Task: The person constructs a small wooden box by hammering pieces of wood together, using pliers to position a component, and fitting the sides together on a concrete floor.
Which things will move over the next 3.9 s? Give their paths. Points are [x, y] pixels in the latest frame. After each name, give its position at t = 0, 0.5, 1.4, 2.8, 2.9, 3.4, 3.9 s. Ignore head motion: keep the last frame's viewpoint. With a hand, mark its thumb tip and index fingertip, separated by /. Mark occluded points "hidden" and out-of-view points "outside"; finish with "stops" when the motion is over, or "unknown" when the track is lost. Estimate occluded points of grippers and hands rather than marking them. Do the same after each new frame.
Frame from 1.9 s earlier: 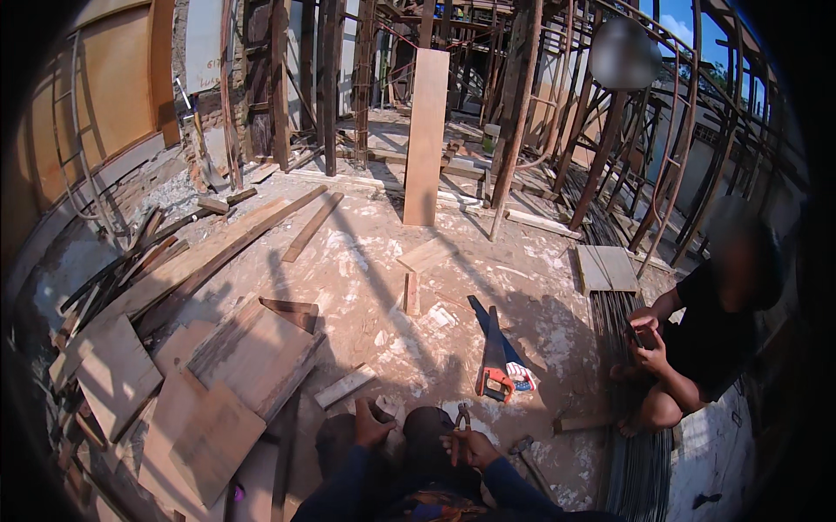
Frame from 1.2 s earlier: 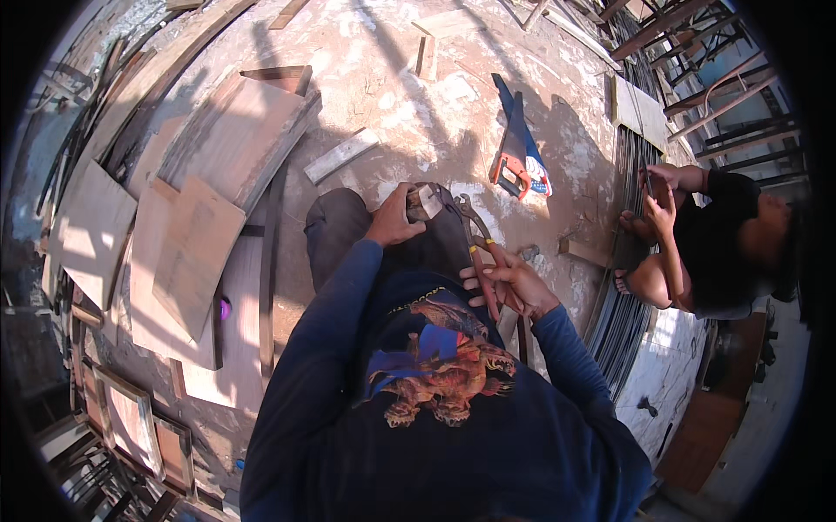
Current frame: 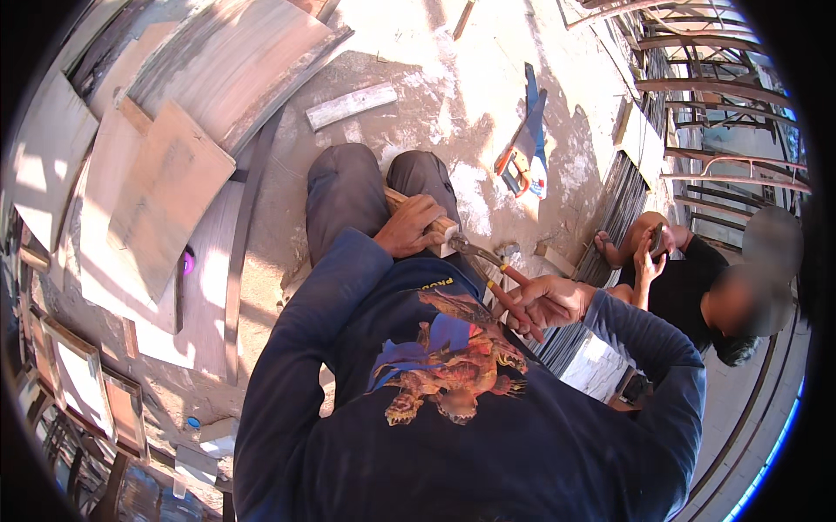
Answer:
short wooden beam: [426, 219] [425, 225] [431, 216] [422, 198] [425, 198] [431, 199] [434, 208]
red-handled pliers: [496, 271] [496, 262] [478, 270] [463, 247] [465, 247] [487, 232] [507, 242]
left hand: [446, 247]/[444, 213] [435, 206]/[422, 213] [424, 175]/[424, 200] [417, 170]/[414, 186] [419, 167]/[415, 184] [428, 171]/[421, 187] [437, 181]/[427, 195]
right hand: [520, 298]/[504, 310] [521, 299]/[521, 305] [492, 311]/[482, 293] [474, 287]/[474, 283] [470, 284]/[468, 277] [510, 269]/[497, 263] [524, 276]/[529, 274]

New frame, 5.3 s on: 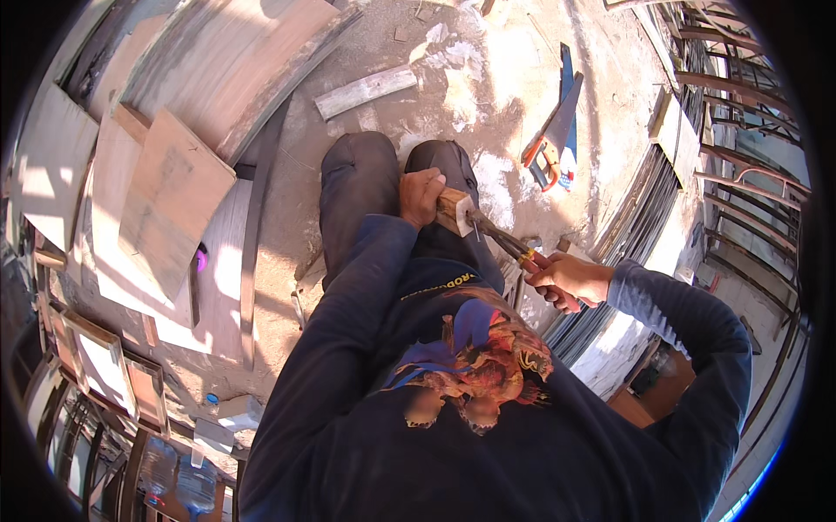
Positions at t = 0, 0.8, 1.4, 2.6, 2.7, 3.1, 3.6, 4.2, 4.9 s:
short wooden beam: [445, 206] [447, 205] [450, 222] [456, 205] [456, 203] [458, 197] [444, 187] [458, 181] [443, 205]
red-handled pliers: [516, 249] [519, 250] [526, 288] [534, 237] [542, 232] [542, 220] [541, 216] [549, 188] [526, 248]
left hand: [444, 178]/[435, 191] [451, 178]/[438, 190] [459, 198]/[447, 205] [465, 178]/[452, 190] [466, 176]/[456, 187] [472, 172]/[460, 183] [473, 206]/[468, 172] [458, 201]/[472, 169] [463, 204]/[456, 201]
right hand: [526, 284]/[539, 288] [545, 290]/[545, 286] [533, 312]/[545, 316] [559, 270]/[559, 256] [572, 256]/[566, 239] [571, 233]/[569, 222] [543, 226]/[555, 235] [581, 202]/[587, 185] [542, 277]/[558, 275]

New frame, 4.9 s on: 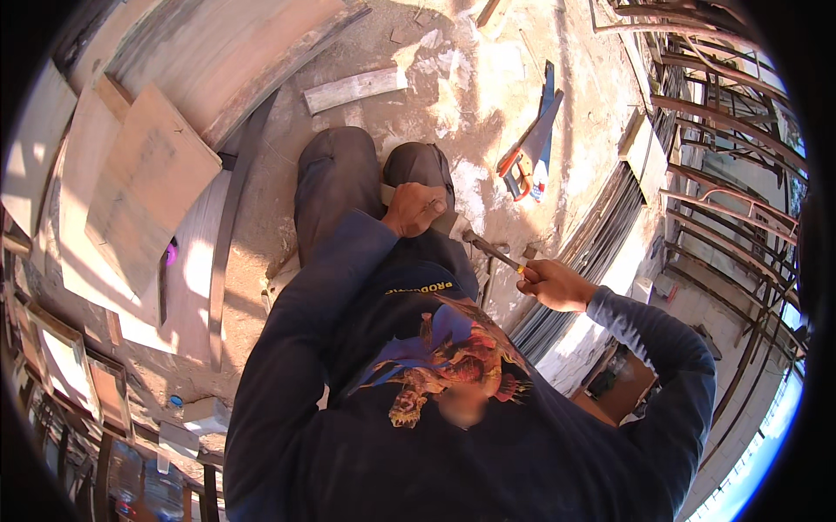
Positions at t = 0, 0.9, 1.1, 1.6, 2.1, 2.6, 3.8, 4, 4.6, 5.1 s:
short wooden beam: [428, 213] [431, 224] [428, 219] [430, 205] [413, 146] [376, 164] [371, 129] [385, 127] [400, 114] [435, 177]
red-handled pliers: [506, 258] [480, 273] [502, 262] [493, 247] [478, 205] [471, 185] hidden hidden [463, 190] [463, 190]
plywood panel with wooden frame (box): [229, 63] [229, 63] [229, 63] [229, 63] [229, 63] [229, 63] [229, 63] [229, 63] [239, 52] [246, 66]
small stained plywood sheet: [149, 183] [149, 183] [149, 183] [149, 183] [149, 183] [149, 183] [170, 171] [134, 144] hidden hidden
left hand: [450, 213]/[440, 210] [442, 197]/[433, 215] [442, 194]/[432, 209] [440, 179]/[429, 194] [384, 129]/[399, 140] [319, 123]/[363, 113] [177, 220]/[168, 211] [126, 215]/[116, 203] [162, 5]/outside outside
right hand: [520, 287]/[534, 286] [489, 293]/[487, 276] [522, 288]/[513, 272] [516, 267]/[513, 263] [473, 215]/[462, 204] [466, 194]/[482, 179] [385, 144]/[376, 139] [399, 138]/[388, 138] [420, 113]/[397, 124] [432, 190]/[421, 182]

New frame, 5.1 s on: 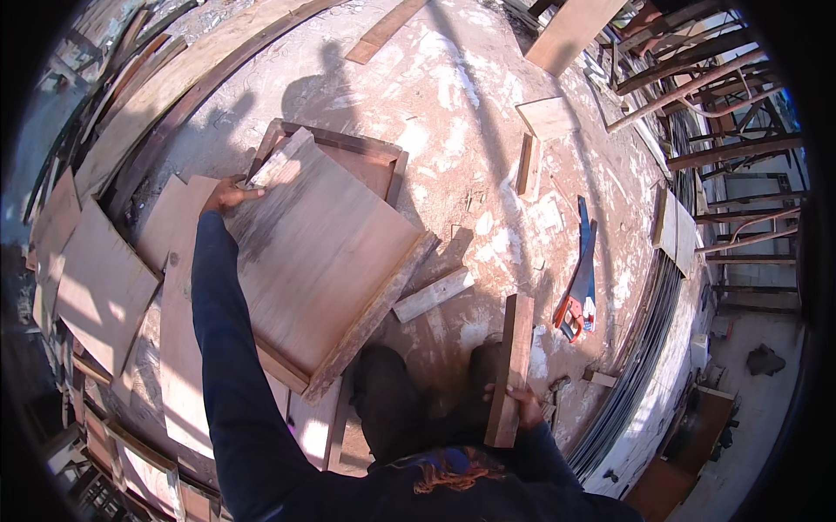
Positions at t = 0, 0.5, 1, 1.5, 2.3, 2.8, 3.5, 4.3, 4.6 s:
short wooden beam: [511, 369] [458, 350] [532, 321] [602, 386] [572, 371] [563, 384] [562, 420] [547, 406] [555, 424]
plywood panel with wooden frame (box): [323, 261] [332, 272] [646, 468] [576, 373] [540, 419] [582, 481] [558, 469] [583, 485] [604, 495]
left hand: [262, 196]/[249, 183] [255, 223]/[252, 197] [524, 388]/[690, 248] [543, 337]/[578, 288] [439, 414]/[458, 370] [545, 476]/[543, 396] [548, 460]/[564, 425] [552, 500]/[544, 428] [559, 517]/[543, 445]
right hand: [510, 382]/[501, 373] [455, 354]/[460, 348] [541, 332]/[533, 318] [588, 386]/[599, 379] [566, 376]/[601, 368] [568, 384]/[600, 375] [562, 397]/[594, 385] [561, 410]/[583, 385] [561, 427]/[588, 401]

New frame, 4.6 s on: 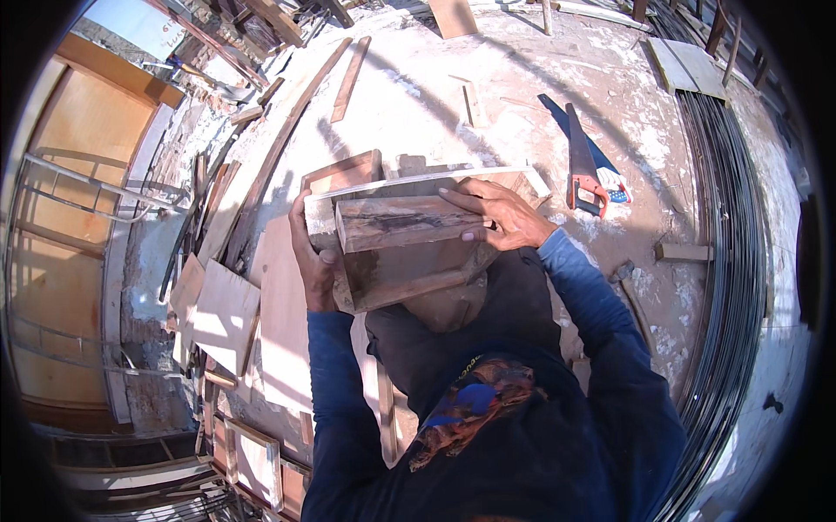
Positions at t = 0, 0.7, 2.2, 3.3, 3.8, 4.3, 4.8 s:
short wooden beam: [411, 221] [409, 241] [428, 214] [433, 195] [423, 173] [436, 128] [441, 137]
plywood panel with wooden frame (box): [415, 245] [416, 238] [419, 246] [424, 235] [425, 222] [439, 200] [433, 195]
wooden-handled hammer: [632, 300] [632, 300] [632, 300] [632, 300] [632, 300] [639, 308] [642, 277]
left hand: [332, 255]/[305, 193] [339, 246]/[308, 197] [394, 241]/[330, 187] [386, 216]/[335, 161] [353, 200]/[303, 163] [399, 149]/[350, 113] [359, 138]/[350, 129]
right hand: [468, 244]/[446, 191] [480, 241]/[451, 200] [489, 216]/[472, 175] [487, 225]/[489, 145] [576, 273]/[581, 278] [635, 310]/[643, 307] [641, 284]/[648, 290]

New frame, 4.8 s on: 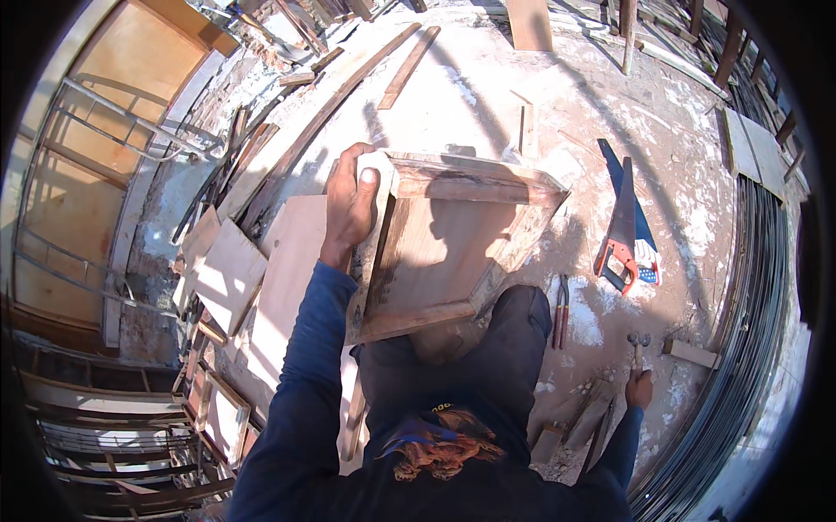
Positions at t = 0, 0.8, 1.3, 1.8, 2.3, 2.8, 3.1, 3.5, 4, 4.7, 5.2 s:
short wooden beam: [468, 184] [440, 168] [430, 182] [442, 202] [447, 197] [440, 189] [443, 190] [437, 195] [441, 192] [438, 179] [433, 179]
plywood panel with wooden frame (box): [441, 248] [424, 256] [417, 259] [424, 269] [431, 263] [430, 261] [432, 263] [427, 263] [430, 261] [424, 256] [419, 255]
wooden-handled hammer: [639, 365] [447, 227] [460, 268] [445, 270] [440, 280] [532, 293] [550, 268] [549, 273] [551, 263] [525, 266] [501, 242]
left hand: [373, 167]/[369, 148] [363, 157]/[343, 141] [361, 188]/[330, 161] [379, 209]/[348, 179] [387, 212]/[350, 174] [374, 195]/[345, 166] [376, 200]/[344, 169] [373, 206]/[341, 171] [374, 213]/[343, 174] [368, 187]/[335, 167] [366, 198]/[330, 173]
right hand: [636, 369]/[641, 377] [435, 232]/[442, 230] [469, 277]/[479, 273] [430, 276]/[444, 260] [427, 286]/[442, 269] [511, 287]/[524, 280] [535, 264]/[544, 257] [538, 267]/[541, 268] [535, 259]/[542, 254] [531, 257]/[528, 260] [512, 217]/[493, 231]

